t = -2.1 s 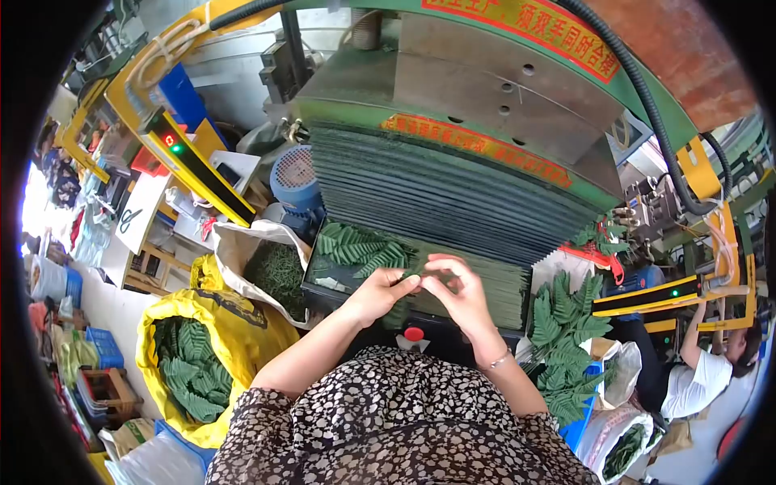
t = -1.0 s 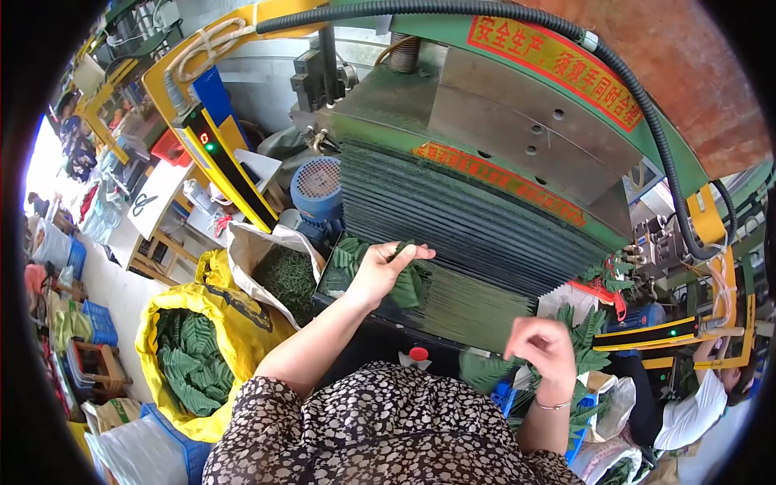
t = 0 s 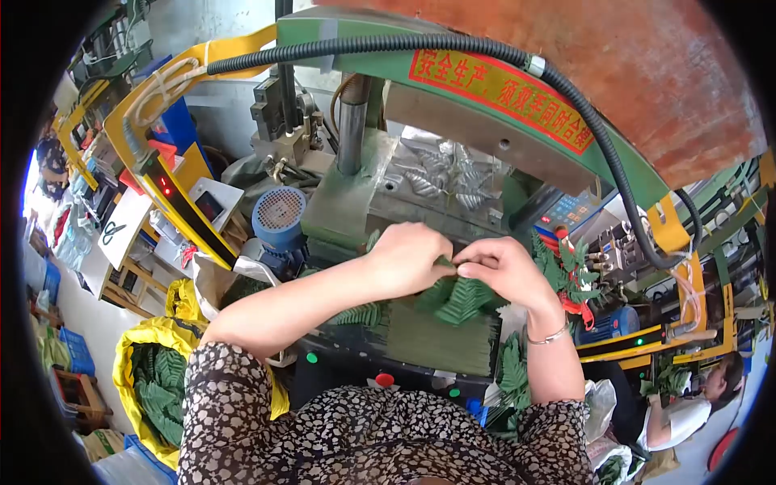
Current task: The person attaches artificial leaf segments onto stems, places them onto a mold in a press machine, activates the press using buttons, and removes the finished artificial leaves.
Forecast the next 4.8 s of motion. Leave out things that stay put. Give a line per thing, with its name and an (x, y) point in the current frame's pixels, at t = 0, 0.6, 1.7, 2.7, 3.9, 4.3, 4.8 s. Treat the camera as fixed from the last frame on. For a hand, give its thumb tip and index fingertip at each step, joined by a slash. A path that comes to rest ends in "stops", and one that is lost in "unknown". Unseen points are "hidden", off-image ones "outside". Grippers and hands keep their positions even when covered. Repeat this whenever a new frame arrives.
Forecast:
green leaf segment: (466, 298) (481, 185) hidden hidden (474, 172) stops
left hand: (445, 269)/(441, 254) (405, 162)/(391, 154) (428, 135)/(427, 123) (403, 235)/(414, 231) (400, 210)/(415, 220) (489, 168)/(494, 170) (426, 190)/(412, 189)
right hand: (465, 269)/(461, 264) (475, 147)/(483, 138) (489, 128)/(495, 123) (493, 165)/(498, 158) (491, 188)/(497, 186) (474, 197)/(474, 185) (477, 138)/(479, 136)

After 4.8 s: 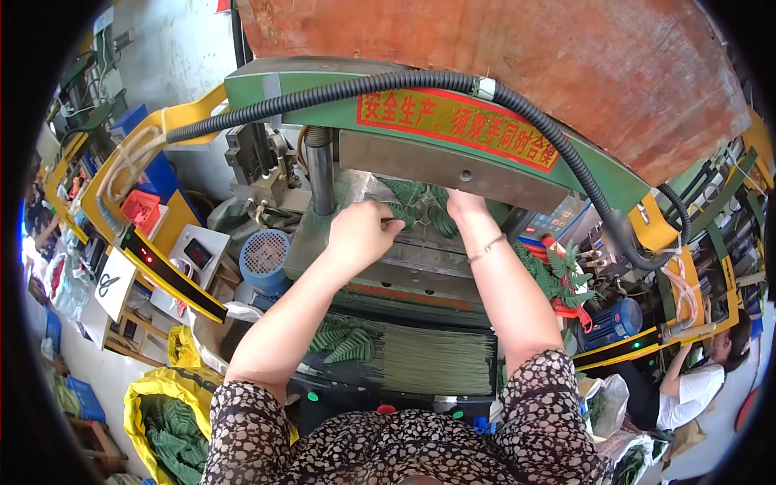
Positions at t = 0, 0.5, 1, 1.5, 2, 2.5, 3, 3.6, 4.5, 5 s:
artificial fern sprig: hidden (427, 358) (414, 399) (414, 399) (414, 399) (414, 399) (414, 399) (414, 399) (434, 374) (472, 373)
thin wire stem: hidden hidden hidden hidden hidden hidden (578, 250) (465, 269) hidden hidden
left hand: (398, 226)/(384, 226) (320, 391)/(312, 391) (309, 397)/(302, 397) (311, 399)/(301, 399) (297, 393)/(301, 400) (278, 383)/(281, 389) (269, 373)/(276, 377) (257, 364)/(266, 370) (323, 355)/(325, 357) (394, 359)/(392, 358)
right hand: (446, 162)/(447, 160) (465, 356)/(464, 353) (456, 413)/(469, 417) (455, 415)/(467, 421) (387, 372)/(389, 369) (421, 370)/(427, 366) (631, 285)/(631, 282) (474, 338)/(490, 345) (461, 373)/(459, 369) (472, 401)/(479, 402)

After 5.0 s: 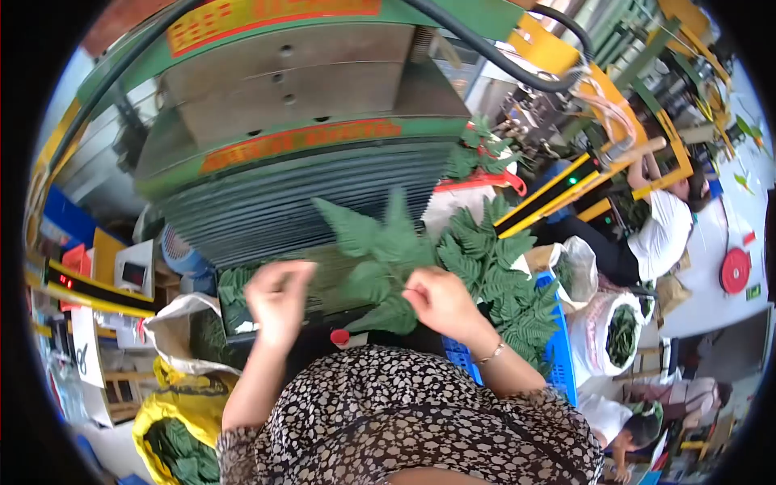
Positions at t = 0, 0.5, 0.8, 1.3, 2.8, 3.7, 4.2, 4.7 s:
artificial fern sprig: (386, 257) (483, 246) (445, 259) (445, 259) (445, 259) hidden hidden hidden
green leaf segment: hidden hidden (285, 311) (320, 310) (261, 274) (272, 130) stops
green leaf segment: hidden hidden hidden hidden (349, 266) (369, 194) hidden hidden
left hand: (305, 272)/(302, 272) (186, 320)/(188, 314) (256, 274)/(293, 265) (292, 270)/(329, 271) (272, 259)/(269, 245) (248, 123)/(232, 124) (237, 183)/(247, 170) (248, 189)/(231, 163)
right hand: (409, 292)/(417, 290) (480, 270)/(493, 268) (341, 296)/(341, 285) (323, 281)/(315, 272) (347, 239)/(349, 240) (366, 174)/(363, 171) (301, 77)/(304, 71) (304, 86)/(303, 84)

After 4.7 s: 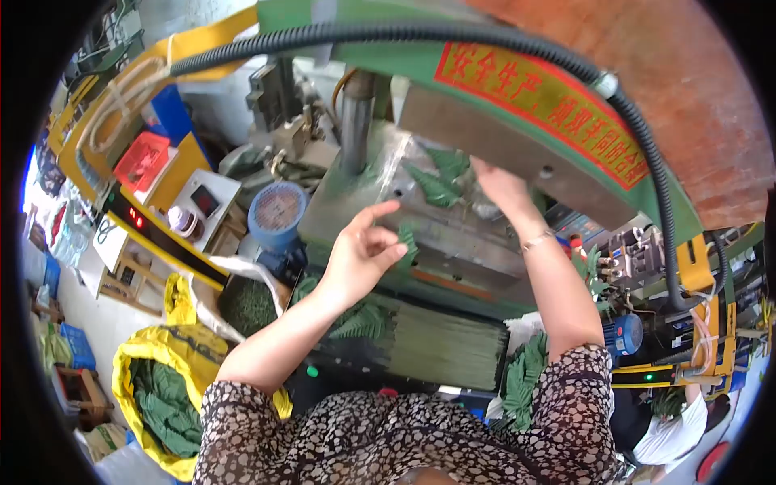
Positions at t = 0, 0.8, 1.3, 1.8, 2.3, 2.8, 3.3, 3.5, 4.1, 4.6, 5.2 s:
stack of green leaf segments: (361, 323) (361, 323) (351, 313) (405, 335) (414, 350) (422, 344) (362, 312) (340, 322) (435, 323) (426, 323) (420, 365)
green leaf segment: hidden hidden hidden hidden hidden hidden (462, 297) (481, 315) hidden hidden (494, 299)
left hand: (404, 251)/(395, 209) (347, 340)/(336, 330) (341, 327)/(339, 318) (408, 324)/(416, 322) (425, 331)/(428, 334) (436, 323)/(448, 324) (331, 269)/(346, 275) (330, 274)/(348, 279) (461, 341)/(463, 311) (451, 336)/(453, 319) (383, 390)/(389, 388)
right hand: (486, 162)/(486, 158) (504, 159)/(506, 158) (437, 263)/(433, 246) (426, 332)/(431, 327) (434, 312)/(441, 316) (439, 316)/(442, 312) (504, 322)/(501, 315) (512, 322)/(510, 319) (465, 325)/(466, 319) (463, 326)/(462, 313) (518, 271)/(517, 268)

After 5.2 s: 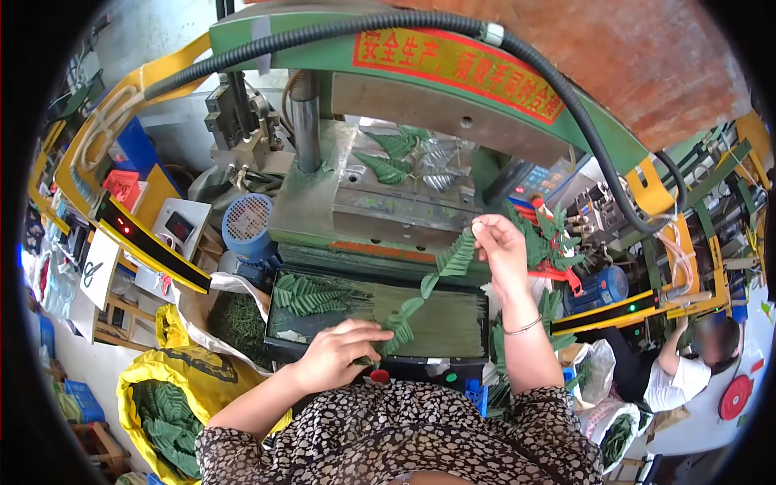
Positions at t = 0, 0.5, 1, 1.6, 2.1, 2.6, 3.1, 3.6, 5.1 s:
stack of green leaf segments: (398, 330) (392, 300) (386, 269) (377, 243) (369, 221) (394, 188) (426, 146) hidden hidden
green leaf segment: (456, 256) (438, 154) (439, 152) (439, 152) (439, 152) (439, 152) (439, 152) (439, 152) hidden
left hand: (367, 361)/(372, 357) (396, 308)/(402, 284) (402, 273)/(393, 216) (366, 254)/(369, 252) (388, 219)/(385, 214) (425, 169)/(426, 170) (458, 147)/(463, 155) (388, 176)/(369, 171) (305, 366)/(292, 367)
right hand: (472, 225)/(471, 223) (451, 128)/(458, 115) (411, 247)/(416, 245) (460, 170)/(463, 166) (458, 179)/(462, 175) (457, 176)/(459, 171) (456, 165)/(456, 158) (449, 118)/(449, 112) (450, 376)/(462, 384)

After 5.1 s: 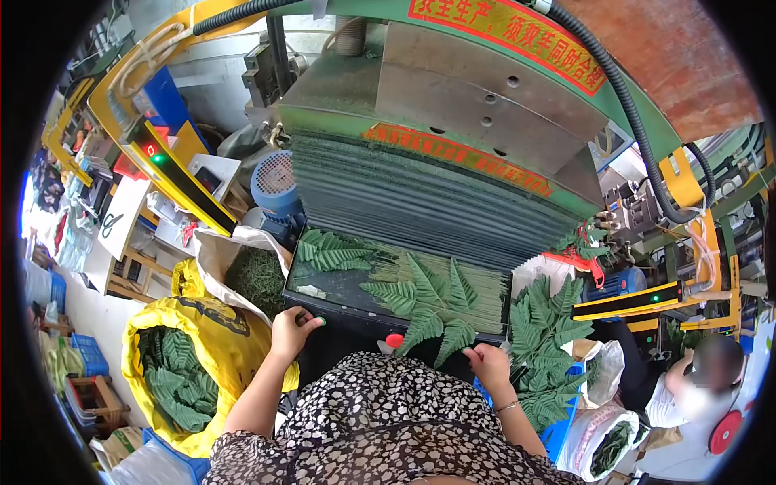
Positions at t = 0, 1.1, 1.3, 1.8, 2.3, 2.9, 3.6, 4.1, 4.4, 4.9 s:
artificial fern sprig: (434, 308) (434, 308) (434, 308) (434, 308) (434, 308) (433, 305) (471, 303) (467, 303) (530, 327) (538, 318)
thin wire stem: hidden hidden hidden (581, 146) (470, 85) hidden hidden hidden hidden hidden
left hand: (321, 322)/(307, 323) (300, 313)/(299, 315) (293, 307)/(294, 313) (277, 297)/(282, 304) (275, 262)/(283, 261) (328, 282)/(323, 282) (435, 315)/(444, 305) (458, 338)/(469, 329) (357, 249)/(355, 248) (329, 287)/(317, 262)
right hand: (466, 350)/(477, 360) (432, 241)/(439, 239) (619, 201)/(619, 198) (668, 249)/(667, 244) (506, 117)/(517, 111) (463, 314)/(463, 306) (476, 341)/(483, 340) (470, 341)/(478, 339) (531, 359)/(533, 359) (522, 330)/(525, 328)

